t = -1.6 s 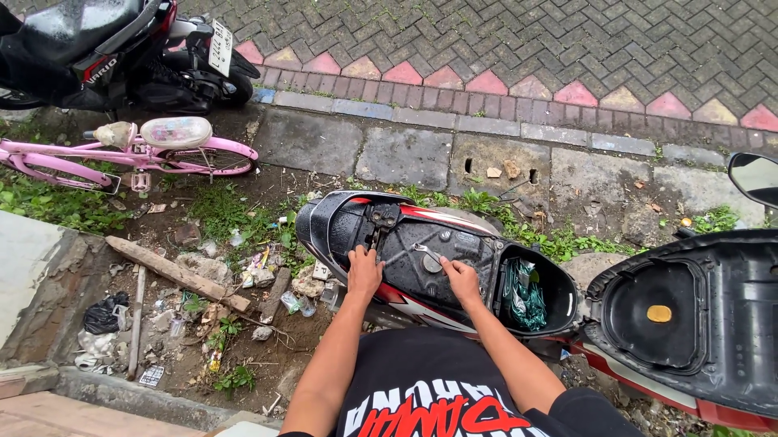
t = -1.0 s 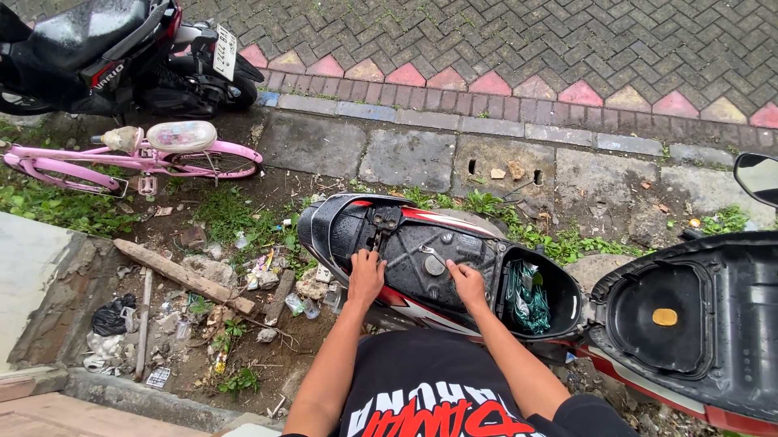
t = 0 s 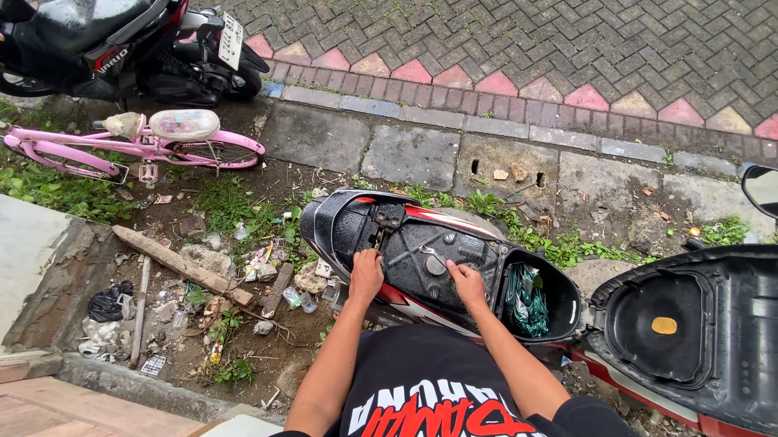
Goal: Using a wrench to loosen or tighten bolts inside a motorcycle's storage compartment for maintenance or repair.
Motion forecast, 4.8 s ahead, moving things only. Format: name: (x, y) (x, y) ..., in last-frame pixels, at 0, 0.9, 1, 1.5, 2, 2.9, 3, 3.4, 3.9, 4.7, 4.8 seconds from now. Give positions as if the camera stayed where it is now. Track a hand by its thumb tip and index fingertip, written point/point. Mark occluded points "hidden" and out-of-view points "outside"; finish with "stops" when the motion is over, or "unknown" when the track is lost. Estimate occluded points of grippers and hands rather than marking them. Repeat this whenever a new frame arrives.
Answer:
silver offset ring wrench: (444, 262) (414, 277) (416, 277) (417, 267) (430, 257) (435, 255) (439, 257) (472, 267) (501, 309) stops
small metal bolt: hidden hidden hidden (410, 281) (409, 266) (415, 265) (416, 264) (425, 276) (434, 293) (441, 293) (441, 293)
left hand: (380, 257)/(378, 257) (404, 285)/(400, 287) (406, 286)/(400, 283) (410, 283)/(409, 276) (406, 271)/(403, 257) (411, 268)/(409, 258) (411, 267)/(410, 257) (414, 274)/(419, 264) (424, 304)/(426, 288) (431, 302)/(430, 289) (431, 304)/(429, 288)
right hand: (448, 263)/(448, 279) (408, 291)/(409, 290) (410, 290)/(410, 289) (416, 280)/(415, 284) (417, 270)/(417, 265) (421, 267)/(422, 262) (422, 265)/(423, 262) (436, 274)/(432, 275) (447, 291)/(442, 284) stops

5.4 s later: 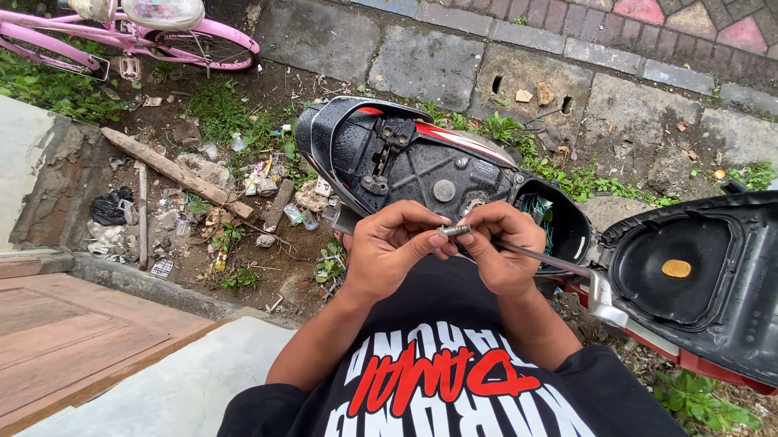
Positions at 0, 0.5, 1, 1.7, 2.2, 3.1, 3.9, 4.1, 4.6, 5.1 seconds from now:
silver offset ring wrench: (532, 255) (519, 264) (491, 268) (485, 266) (492, 254) (486, 266) (489, 254) (511, 252) (531, 247) (519, 250)
small metal bolt: (455, 229) (453, 225) (449, 221) (446, 216) (444, 220) (440, 219) (454, 212) (451, 209) (442, 212) (443, 213)
left hand: (444, 236)/(445, 223) (444, 233)/(441, 220) (439, 220)/(438, 215) (439, 217)/(439, 207) (434, 220)/(443, 207) (432, 232)/(438, 206) (439, 210)/(453, 205) (433, 207)/(444, 197) (426, 212)/(434, 199) (425, 213)/(432, 203)
right hand: (461, 228)/(463, 225) (462, 226)/(462, 216) (450, 221)/(454, 213) (450, 217)/(453, 212) (450, 217)/(452, 215) (449, 220)/(449, 214) (455, 211)/(459, 206) (461, 215)/(467, 204) (476, 206)/(463, 208) (450, 224)/(456, 204)

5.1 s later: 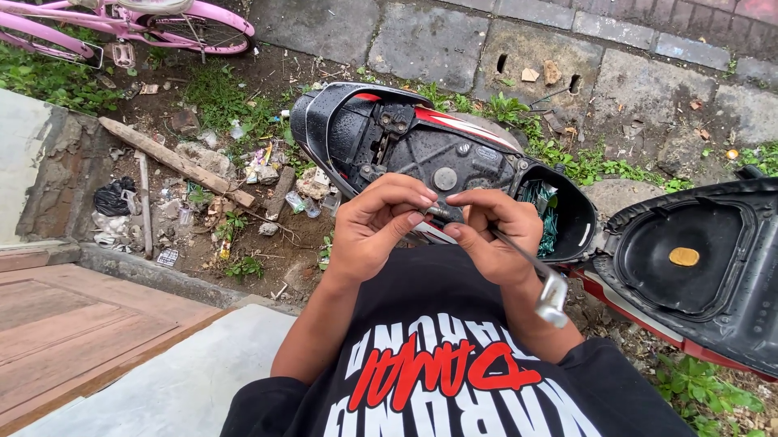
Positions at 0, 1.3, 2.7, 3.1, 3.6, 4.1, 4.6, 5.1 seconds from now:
silver offset ring wrench: (517, 249) (483, 256) (501, 209) (501, 209) (504, 201) (485, 156) (495, 189) (485, 185)
small metal bolt: (438, 211) (434, 217) (425, 215) (425, 213) (437, 216) (457, 162) hidden hidden
left hand: (419, 212)/(426, 202) (421, 218)/(430, 204) (403, 211)/(411, 207) (407, 207)/(414, 200) (425, 217)/(431, 202) (416, 183)/(414, 166) (394, 210)/(388, 202) (396, 220)/(389, 212)
right hand: (446, 222)/(451, 201) (440, 218)/(441, 210) (439, 216)/(439, 203) (442, 211)/(434, 202) (445, 207)/(438, 200) (462, 167)/(463, 160) (475, 201)/(479, 196) (469, 191)/(473, 185)

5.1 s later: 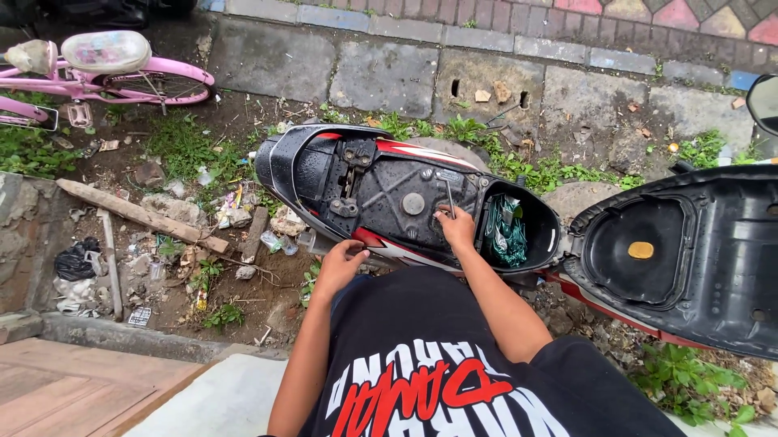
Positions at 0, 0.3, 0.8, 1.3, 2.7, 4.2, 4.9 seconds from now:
silver offset ring wrench: (451, 206) (452, 203) (450, 205) (446, 209) (449, 208) (409, 209) (378, 220)
left hand: (369, 252)/(362, 245) (364, 241)/(358, 232) (366, 242)/(351, 207) (367, 246)/(351, 207) (367, 245)/(351, 207) (368, 242)/(353, 206) (318, 198)/(279, 170)
right hand: (436, 214)/(439, 208) (440, 210)/(441, 209) (440, 209)/(440, 210) (436, 215)/(437, 213) (438, 217)/(439, 213) (414, 218)/(410, 209) (382, 219)/(376, 215)

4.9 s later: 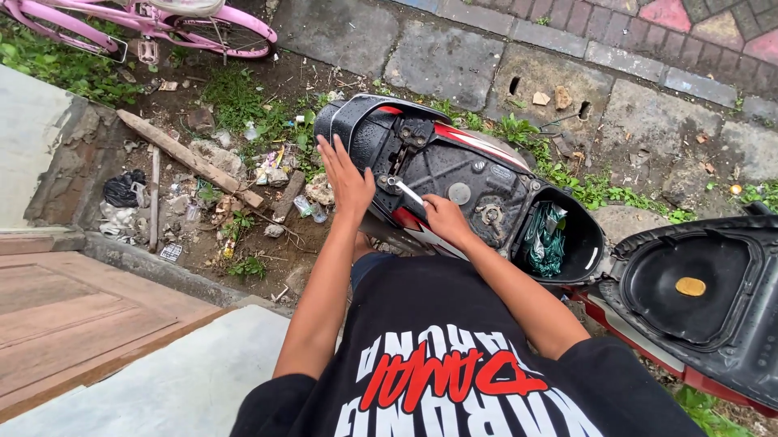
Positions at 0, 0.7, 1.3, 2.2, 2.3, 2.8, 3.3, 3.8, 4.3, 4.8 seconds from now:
left hand: (367, 170)/(336, 135) (340, 161)/(329, 130) (337, 159)/(328, 129) (342, 162)/(332, 126) (343, 164)/(332, 125) (345, 166)/(331, 124) (344, 167)/(327, 124) (346, 169)/(328, 128) (338, 162)/(325, 127) (344, 169)/(325, 129)
right hand: (426, 203)/(419, 197) (411, 200)/(406, 197) (433, 227)/(443, 227) (437, 226)/(446, 222) (437, 227)/(446, 222) (423, 212)/(432, 207) (427, 213)/(428, 200) (433, 219)/(432, 208) (421, 216)/(428, 214) (421, 213)/(425, 210)

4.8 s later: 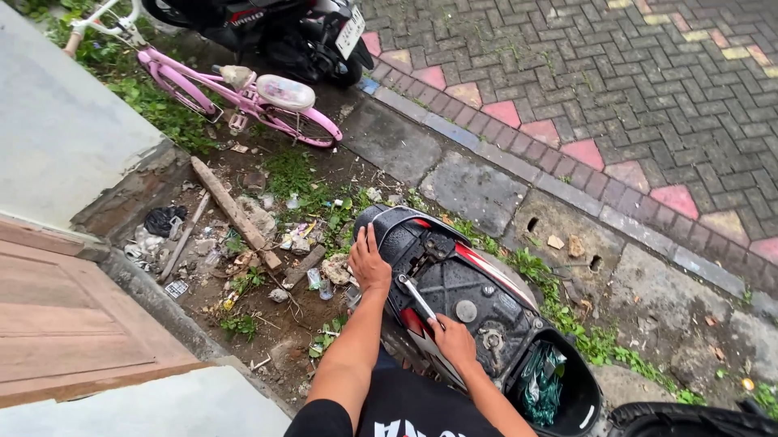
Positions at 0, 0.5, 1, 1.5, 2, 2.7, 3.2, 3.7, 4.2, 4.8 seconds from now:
silver offset ring wrench: (425, 307) (425, 307) (431, 310) (431, 308) (428, 312) (434, 307) (440, 265) (419, 242) (466, 230) (479, 294)
right hand: (431, 320)/(434, 318) (425, 319)/(431, 326) (449, 323)/(450, 328) (477, 323)/(466, 333) (484, 341)/(468, 345) (487, 324)/(475, 335) (477, 233)/(474, 242) (410, 250)/(414, 245) (446, 237)/(447, 239) (464, 287)/(458, 283)

